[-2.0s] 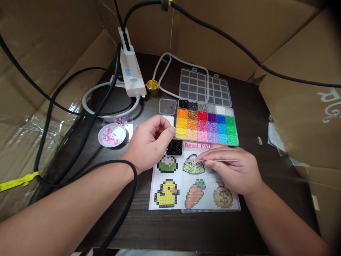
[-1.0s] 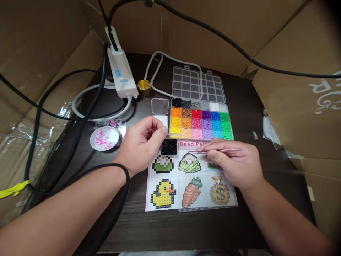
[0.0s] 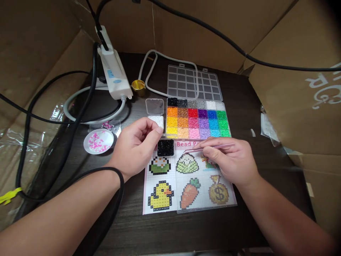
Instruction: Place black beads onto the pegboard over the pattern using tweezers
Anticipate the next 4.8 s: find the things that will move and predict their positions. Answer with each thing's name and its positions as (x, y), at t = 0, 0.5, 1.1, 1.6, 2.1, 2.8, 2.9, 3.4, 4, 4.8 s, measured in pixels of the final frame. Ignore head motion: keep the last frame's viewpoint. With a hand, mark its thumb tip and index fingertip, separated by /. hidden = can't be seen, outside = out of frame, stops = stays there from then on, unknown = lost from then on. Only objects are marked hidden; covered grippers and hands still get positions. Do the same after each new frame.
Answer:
pink tweezers: (209, 148) (208, 149) (208, 149) (196, 153) (196, 153) (193, 154) (193, 154) (203, 153) (210, 158) (208, 158)
right hand: (202, 148)/(198, 148) (201, 149)/(197, 150) (201, 149)/(197, 147) (186, 154)/(180, 152) (185, 154)/(180, 153) (184, 155)/(178, 154) (184, 155)/(178, 155) (195, 154)/(189, 153) (199, 160)/(193, 161) (196, 160)/(191, 162)

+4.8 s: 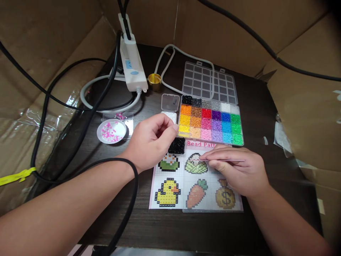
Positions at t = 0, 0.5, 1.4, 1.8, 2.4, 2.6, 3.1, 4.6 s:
pink tweezers: (223, 160) (227, 158) (210, 151) (210, 151) (227, 158) (224, 159) (222, 160) (223, 162)
right hand: (209, 160)/(204, 162) (213, 159)/(209, 158) (200, 151)/(195, 147) (201, 152)/(196, 149) (212, 160)/(208, 160) (209, 160)/(205, 160) (208, 160)/(204, 160) (208, 162)/(203, 163)

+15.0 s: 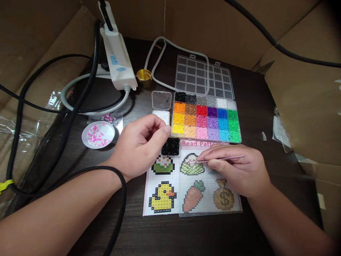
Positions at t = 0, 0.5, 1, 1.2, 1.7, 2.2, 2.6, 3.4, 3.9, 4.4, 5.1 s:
pink tweezers: (220, 159) (220, 158) (220, 155) (220, 155) (219, 156) (218, 157) (218, 157) (240, 161) (226, 162) (228, 159) (268, 140)
left hand: (170, 128)/(164, 138) (171, 127)/(164, 138) (168, 126)/(169, 136) (170, 126)/(169, 136) (170, 126)/(168, 137) (171, 126)/(167, 138) (173, 125)/(167, 138) (166, 123)/(166, 137) (165, 123)/(167, 136) stops
right hand: (206, 161)/(200, 161) (207, 159)/(203, 159) (209, 156)/(204, 157) (209, 156)/(204, 157) (208, 158)/(203, 159) (207, 160)/(203, 160) (207, 160)/(202, 159) (225, 164)/(213, 152) (218, 168)/(205, 159) (219, 169)/(207, 153) (263, 147)/(269, 118)

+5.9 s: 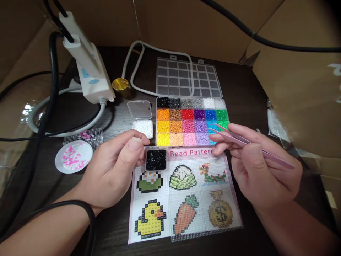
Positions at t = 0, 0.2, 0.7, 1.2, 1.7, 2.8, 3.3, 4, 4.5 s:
pink tweezers: (253, 148) (252, 147) (244, 146) (232, 150) (191, 179) (186, 176) (217, 164) (221, 154) (219, 156)
small black bead: hidden hidden hidden hidden hidden hidden (176, 162) (184, 158) (184, 161)
left hand: (136, 140)/(148, 147) (138, 139)/(149, 148) (138, 140)/(148, 152) (151, 143)/(147, 140) (153, 145)/(145, 157) (154, 147)/(147, 158) (155, 146)/(147, 157) (153, 144)/(144, 158) (152, 144)/(146, 157)
right hand: (244, 145)/(235, 126) (243, 145)/(234, 126) (233, 145)/(224, 130) (219, 147)/(210, 139) (179, 177)/(163, 173) (177, 175)/(164, 174) (208, 161)/(203, 159) (214, 153)/(212, 150) (211, 157)/(206, 156)

